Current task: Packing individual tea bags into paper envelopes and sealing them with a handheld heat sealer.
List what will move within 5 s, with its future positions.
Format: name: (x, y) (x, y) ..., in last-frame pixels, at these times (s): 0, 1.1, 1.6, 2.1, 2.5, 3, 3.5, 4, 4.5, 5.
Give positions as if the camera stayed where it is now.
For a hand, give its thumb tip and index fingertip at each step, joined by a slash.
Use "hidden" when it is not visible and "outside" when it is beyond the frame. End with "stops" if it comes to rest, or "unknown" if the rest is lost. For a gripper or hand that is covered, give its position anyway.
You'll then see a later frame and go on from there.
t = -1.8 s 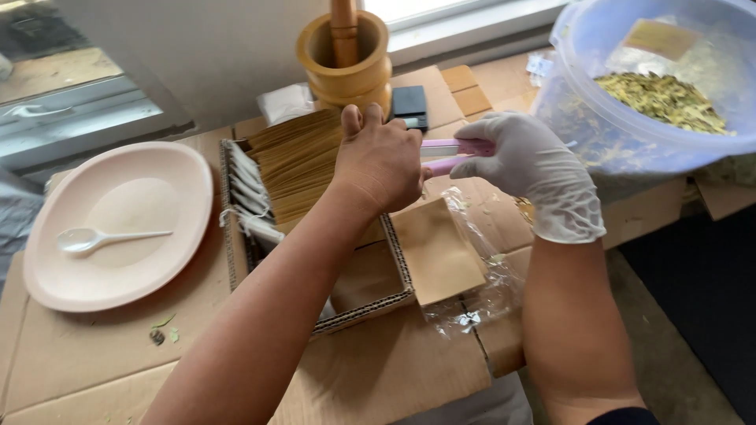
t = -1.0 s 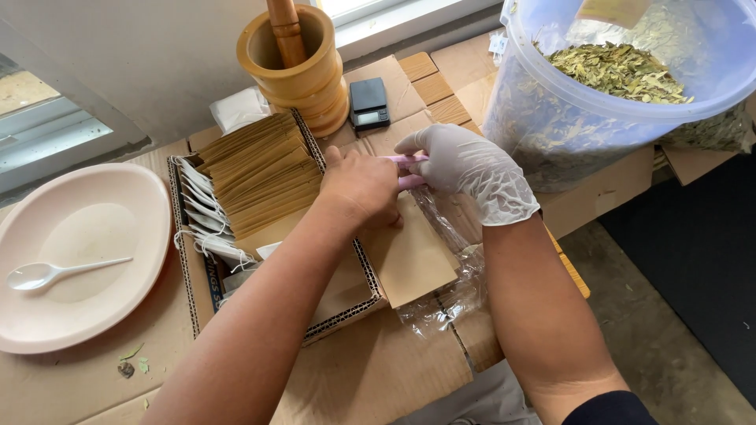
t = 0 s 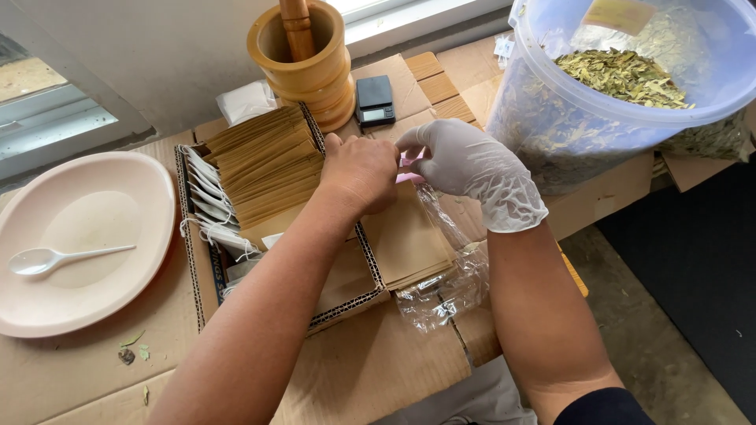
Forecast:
pink handheld heat sealer: (410, 172) (410, 191) stops
brown paper envelope: (409, 234) (409, 223) (400, 211) (387, 191) (341, 188) (233, 249) (220, 257) (221, 250) (214, 261) (219, 275)
left hand: (393, 172)/(387, 175) (383, 173)/(393, 180) (378, 162)/(383, 163) (353, 148)/(353, 147) (300, 151)/(289, 157) (308, 270)/(227, 176) (270, 241)/(235, 199) (303, 257)/(231, 181) (311, 267)/(230, 194) (285, 246)/(257, 221)
right hand: (414, 169)/(394, 159) (416, 158)/(391, 155) (393, 124)/(407, 159) (399, 171)/(383, 147) (399, 168)/(382, 140) (298, 203)/(290, 145) (288, 215)/(281, 160) (274, 222)/(274, 155) (276, 221)/(275, 168) (275, 228)/(273, 171)

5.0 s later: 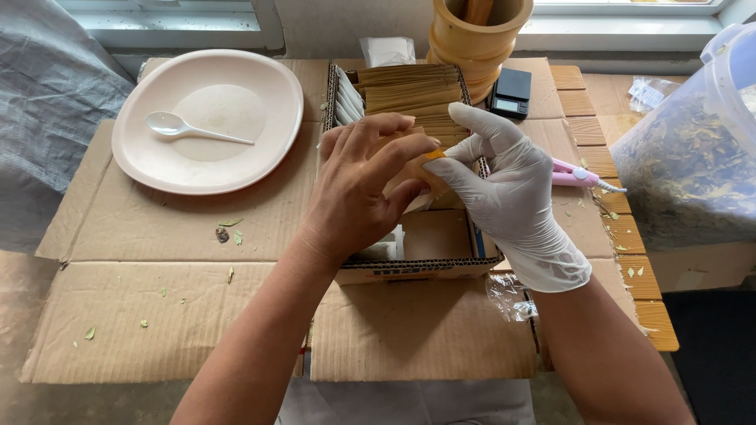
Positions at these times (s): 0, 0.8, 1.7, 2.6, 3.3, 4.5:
brown paper envelope: (416, 175) (420, 176) (411, 169) (417, 159) (408, 152) (418, 172)
left hand: (434, 182)/(429, 147) (416, 157)/(421, 147) (405, 143)/(395, 129) (414, 133)/(407, 106) (421, 151)/(367, 65) (405, 153)/(393, 115)
right hand: (433, 162)/(459, 107) (434, 159)/(458, 107) (437, 162)/(451, 114) (453, 125)/(450, 119) (439, 109)/(434, 88) (423, 147)/(430, 108)

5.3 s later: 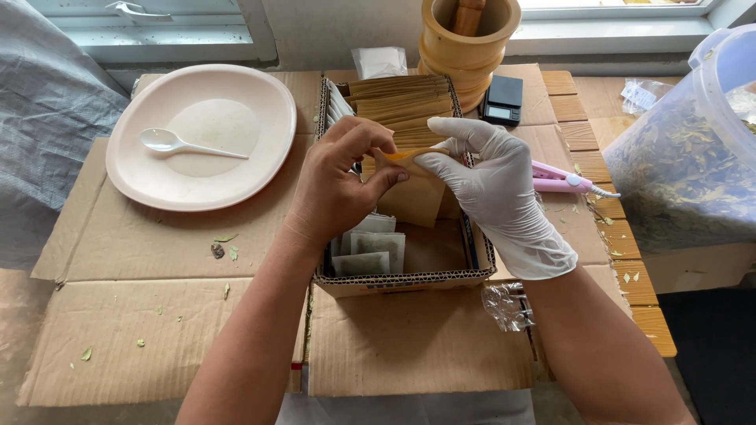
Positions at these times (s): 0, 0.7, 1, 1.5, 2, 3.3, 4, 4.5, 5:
brown paper envelope: (410, 188) (413, 193) (412, 184) (412, 181) (403, 170) (389, 128) (381, 130) (386, 121) (387, 123)
left hand: (406, 169)/(390, 153) (407, 165)/(396, 161) (400, 158)/(391, 161) (413, 174)/(395, 142) (414, 186)/(381, 102) (393, 175)/(366, 77) (403, 171)/(351, 74) (411, 172)/(365, 67) (409, 155)/(375, 77)
right hand: (420, 159)/(431, 123) (417, 162)/(428, 129) (416, 166)/(416, 127) (423, 148)/(420, 115) (415, 132)/(415, 92) (409, 127)/(415, 72) (397, 123)/(389, 66) (412, 117)/(402, 59) (410, 109)/(407, 46)

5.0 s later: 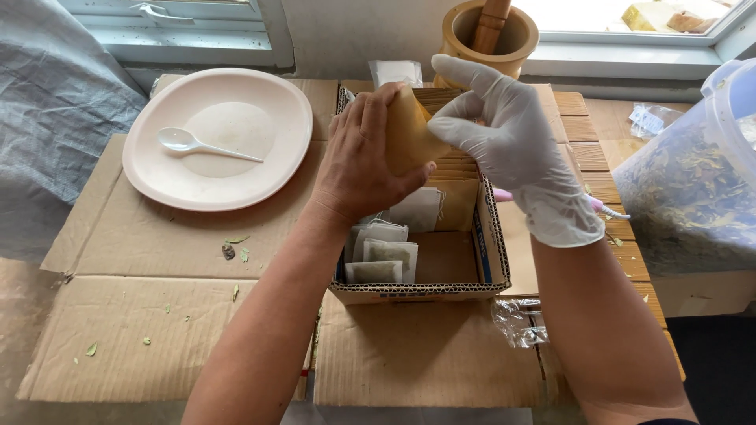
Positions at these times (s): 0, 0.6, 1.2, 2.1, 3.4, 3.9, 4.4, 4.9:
brown paper envelope: (410, 136) (403, 138) (408, 144) (401, 166) (407, 152) (405, 154) (409, 141) (416, 137)
left hand: (429, 168)/(400, 91) (427, 164)/(402, 71) (417, 167)/(414, 120) (424, 178)/(391, 139) (436, 167)/(401, 115) (426, 171)/(407, 117) (415, 175)/(399, 101) (420, 179)/(401, 102)
right hand: (436, 124)/(434, 63) (435, 150)/(427, 71) (446, 151)/(430, 67) (419, 190)/(443, 165) (436, 151)/(424, 83) (425, 151)/(427, 150) (423, 148)/(436, 53) (426, 135)/(436, 56)

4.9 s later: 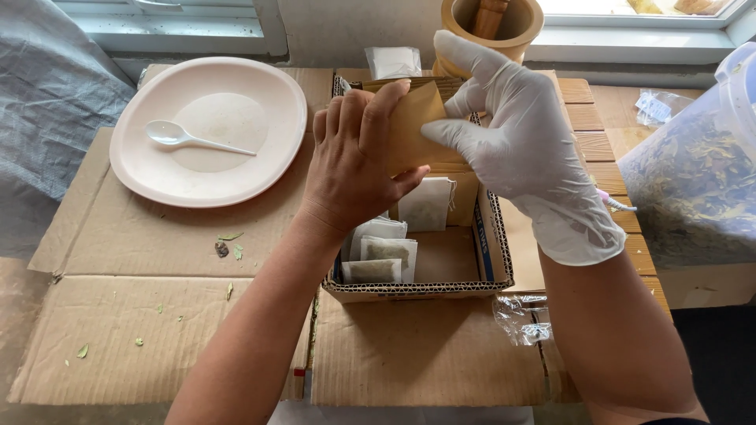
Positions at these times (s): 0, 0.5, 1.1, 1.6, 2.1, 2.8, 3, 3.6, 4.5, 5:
brown paper envelope: (416, 128) (423, 125) (429, 129) (436, 123) (441, 111) (438, 115) (434, 114) (433, 112) (435, 112) (424, 118)
left hand: (420, 171)/(400, 90) (422, 173)/(410, 89) (422, 174)/(406, 101) (420, 172)/(400, 103) (427, 181)/(392, 85) (407, 158)/(384, 72) (412, 162)/(369, 64) (403, 153)/(374, 73) (430, 192)/(399, 72) (415, 152)/(400, 76)
right hand: (427, 126)/(437, 39) (420, 124)/(428, 44) (424, 142)/(437, 30) (446, 129)/(459, 9) (447, 110)/outside (448, 120)/outside (442, 116)/outside (441, 119)/(471, 9) (442, 110)/outside (431, 143)/outside

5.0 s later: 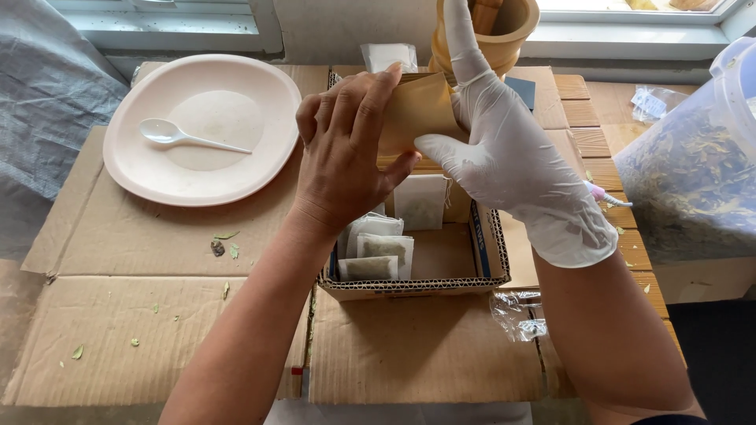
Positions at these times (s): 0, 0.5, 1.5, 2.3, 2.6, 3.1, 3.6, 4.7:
brown paper envelope: (418, 116) (414, 131) (409, 151) (409, 152) (408, 157) (414, 163) (406, 171) (423, 176)
white filled tea bag: (421, 202) (421, 202) (421, 202) (421, 202) (429, 208) (449, 181) (490, 103) (467, 106)
left hand: (410, 151)/(393, 74) (433, 167)/(397, 74) (444, 207)/(396, 101) (444, 207)/(399, 103) (444, 214)/(400, 106) (444, 229)/(408, 114) (438, 246)/(406, 118) (447, 238)/(415, 131)
right hand: (425, 140)/outside (429, 162)/(431, 9) (436, 180)/(449, 150) (425, 166)/(450, 154) (424, 188)/(450, 174) (450, 163)/(450, 164) (505, 82)/(475, 71) (450, 97)/(466, 45)

